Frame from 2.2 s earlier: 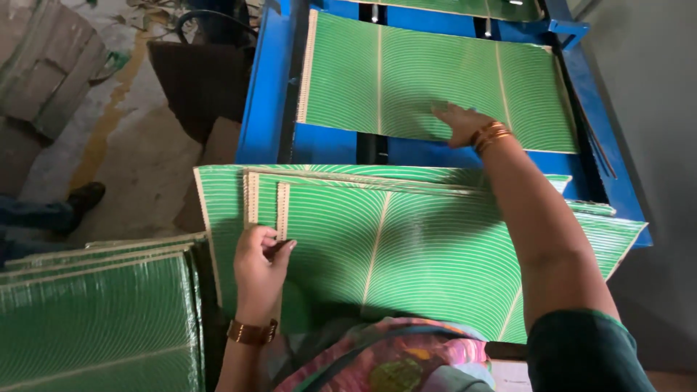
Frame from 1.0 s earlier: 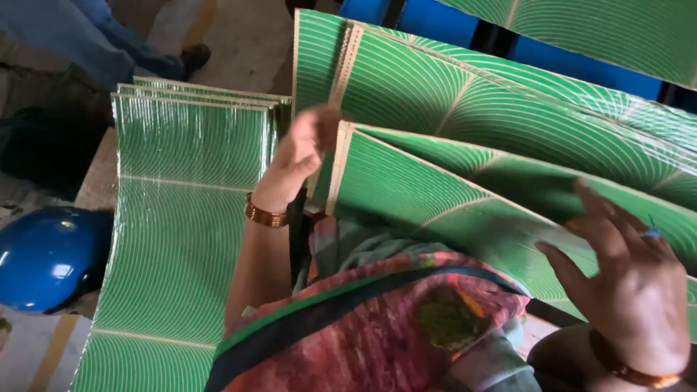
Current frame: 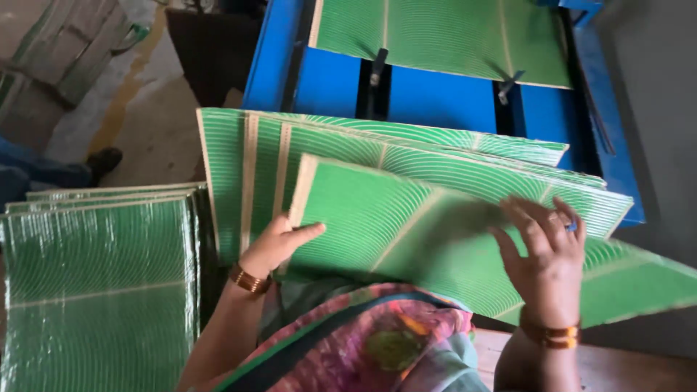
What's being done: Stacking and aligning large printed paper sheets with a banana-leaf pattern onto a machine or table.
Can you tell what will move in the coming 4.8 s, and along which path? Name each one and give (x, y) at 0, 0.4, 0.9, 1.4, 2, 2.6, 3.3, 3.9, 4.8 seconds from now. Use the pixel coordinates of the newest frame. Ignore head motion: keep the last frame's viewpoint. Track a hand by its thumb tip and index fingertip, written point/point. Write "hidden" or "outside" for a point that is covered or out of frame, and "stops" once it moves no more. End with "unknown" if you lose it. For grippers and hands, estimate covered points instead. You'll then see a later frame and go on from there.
green banana-leaf printed sheet: (479, 245) (440, 168) (505, 171) (522, 165) (504, 30) (453, 27) (438, 51) outside outside
green banana-leaf printed sheet: hidden hidden (377, 208) (383, 219) (415, 211) (417, 212) (420, 206) (424, 173) (528, 189)
left hand: (317, 228)/(320, 225) (279, 174)/(289, 179) (286, 182)/(266, 164) (272, 188)/(258, 195) (283, 199)/(272, 196) (282, 196)/(274, 192) (283, 192)/(275, 192) (256, 177)/(235, 147) (287, 141)/(264, 111)
right hand: (490, 230)/(505, 211) (465, 252)/(450, 217) (564, 241)/(564, 227) (571, 238)/(557, 220) (568, 90)/(542, 74) (483, 70)/(458, 55) (467, 118)/(453, 85) (444, 254)/(427, 220) (544, 247)/(543, 234)

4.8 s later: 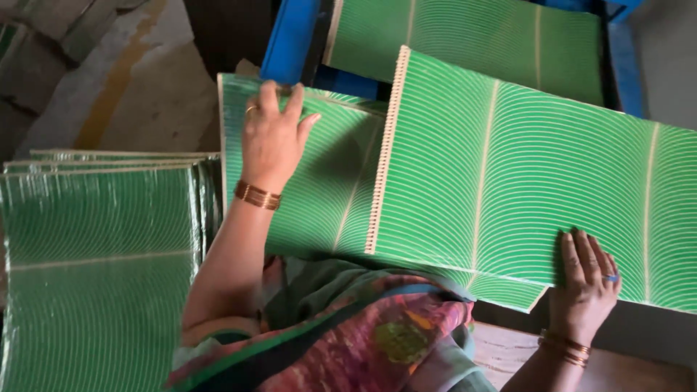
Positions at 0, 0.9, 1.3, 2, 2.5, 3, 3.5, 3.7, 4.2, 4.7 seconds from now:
green banana-leaf printed sheet: (561, 191) (561, 193) (561, 180) (546, 159) (553, 2) (485, 27) (476, 49) (489, 59) stops
green banana-leaf printed sheet: hidden hidden hidden (432, 256) (457, 214) (450, 215) (453, 216) (456, 204) (466, 218) (464, 235)
left hand: (317, 118)/(296, 84) (288, 169)/(271, 154) (292, 174)/(260, 139) (310, 166)/(291, 156) (315, 172)/(296, 162) (315, 174)/(296, 160) (314, 173)/(299, 160) (310, 165)/(298, 158) (297, 161)/(297, 167) (275, 189)/(301, 191)
right hand: (566, 251)/(567, 238) (578, 260)/(568, 241) (577, 256)/(563, 235) (576, 227)/(561, 213) (603, 54)/(579, 37) (505, 83)/(484, 57) (487, 123)/(479, 92) (479, 143)/(476, 114) (468, 180)/(481, 166) (493, 218)/(496, 222)

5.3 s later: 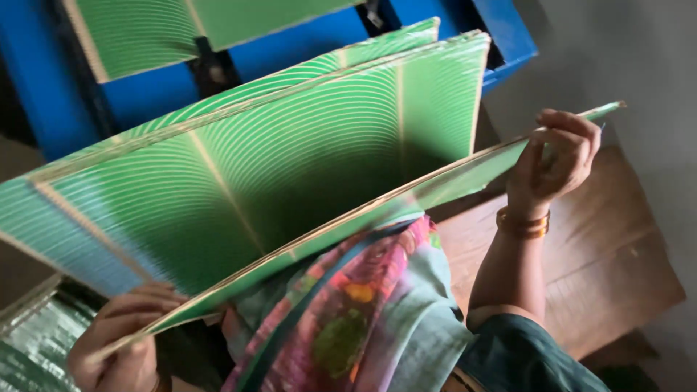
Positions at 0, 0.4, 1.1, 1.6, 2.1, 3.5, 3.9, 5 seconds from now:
green banana-leaf printed sheet: (381, 216) (392, 222) (424, 213) outside outside outside outside outside
green banana-leaf printed sheet: hidden hidden hidden hidden hidden (366, 189) (356, 153) (369, 151)
left hand: (140, 340)/(156, 319) (144, 366)/(154, 347) (95, 369)/(140, 330) (159, 308)/(198, 282) (157, 303)/(183, 297) outside (198, 188)/(146, 171) (216, 196)/(191, 197)
right hand: (536, 129)/(536, 129) (508, 163)/(514, 151) (456, 183)/(460, 180) (264, 275)/(243, 273) (199, 280)/(189, 305) (332, 52)/(295, 32) (308, 1)/outside (307, 22)/outside

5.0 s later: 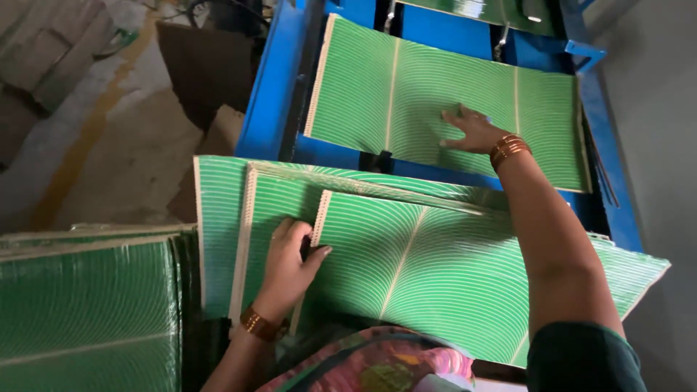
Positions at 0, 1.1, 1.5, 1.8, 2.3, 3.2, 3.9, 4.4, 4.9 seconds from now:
green banana-leaf printed sheet: (449, 109) (468, 45) (468, 45) (468, 45) (468, 45) (468, 45) (468, 45) hidden hidden
green banana-leaf printed sheet: (468, 278) (430, 237) (476, 220) (530, 213) (516, 180) (452, 73) (448, 97) (438, 85) (438, 85)
green banana-leaf printed sheet: hidden hidden hidden hidden (418, 292) (430, 264) (429, 260) (438, 223) (514, 226)
left hand: (327, 247)/(311, 238) (256, 215)/(238, 190) (248, 215)/(231, 189) (264, 222)/(241, 204) (300, 233)/(287, 226) (293, 235)/(289, 231) (291, 231)/(287, 233) (262, 216)/(259, 206) (251, 213)/(238, 194)
right hand: (443, 145)/(444, 111) (427, 330)/(421, 274) (507, 281)/(499, 266) (563, 298)/(562, 285) (564, 243)/(555, 232) (478, 123)/(450, 93) (461, 165)/(442, 124) (437, 295)/(429, 237) (553, 297)/(554, 288)

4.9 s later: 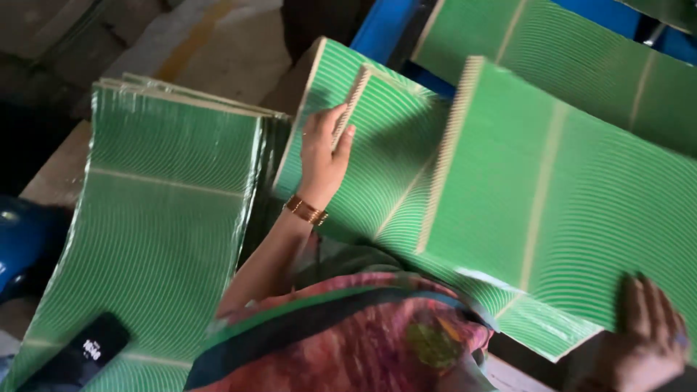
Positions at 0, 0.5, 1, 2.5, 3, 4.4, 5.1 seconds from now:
green banana-leaf printed sheet: (604, 218) (634, 224) (652, 255) (634, 203) (663, 53) (593, 73) (593, 73)
green banana-leaf printed sheet: hidden hidden hidden (469, 274) (499, 247) (497, 228) (634, 231)
left hand: (353, 128)/(347, 106) (368, 126)/(357, 99) (392, 105)/(378, 81) (365, 192)/(352, 194) (370, 194)/(355, 201) (351, 165)/(346, 169) (365, 146)/(350, 116)
right hand: (625, 296)/(630, 288) (636, 303)/(631, 287) (626, 315)/(619, 296) (665, 296)/(640, 264) (693, 103)/(667, 85) (539, 212)/(556, 164) (632, 307)/(633, 295)

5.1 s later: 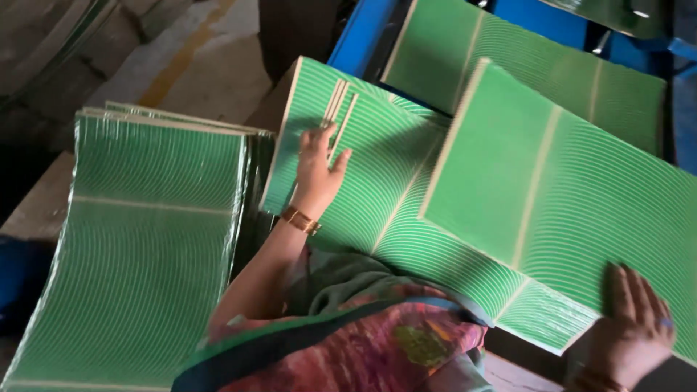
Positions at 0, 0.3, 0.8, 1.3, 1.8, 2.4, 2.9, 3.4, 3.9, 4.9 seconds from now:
green banana-leaf printed sheet: (604, 212) (601, 216) (610, 220) (610, 224) (602, 213) (585, 198) (622, 84) (564, 65) (530, 87) (554, 76)
green banana-leaf printed sheet: (446, 245) (448, 235) (472, 276) (449, 260) (447, 261) (445, 262) (461, 234) (464, 232) (467, 232) (497, 204)
left hand: (348, 150)/(331, 122) (353, 146)/(336, 122) (373, 191)/(355, 181) (336, 175)/(325, 172) (337, 177)/(325, 177) (340, 177)/(332, 170) (341, 181)/(333, 174) (340, 180)/(333, 174) (342, 176)/(336, 171) (342, 156)/(331, 117)
right hand: (610, 284)/(610, 273) (616, 298)/(613, 281) (619, 300)/(606, 274) (621, 303)/(611, 276) (617, 304)/(603, 268) (617, 283)/(599, 252) (672, 160)/(647, 144) (603, 95)/(582, 87) (552, 153)/(522, 117) (487, 289)/(484, 254)

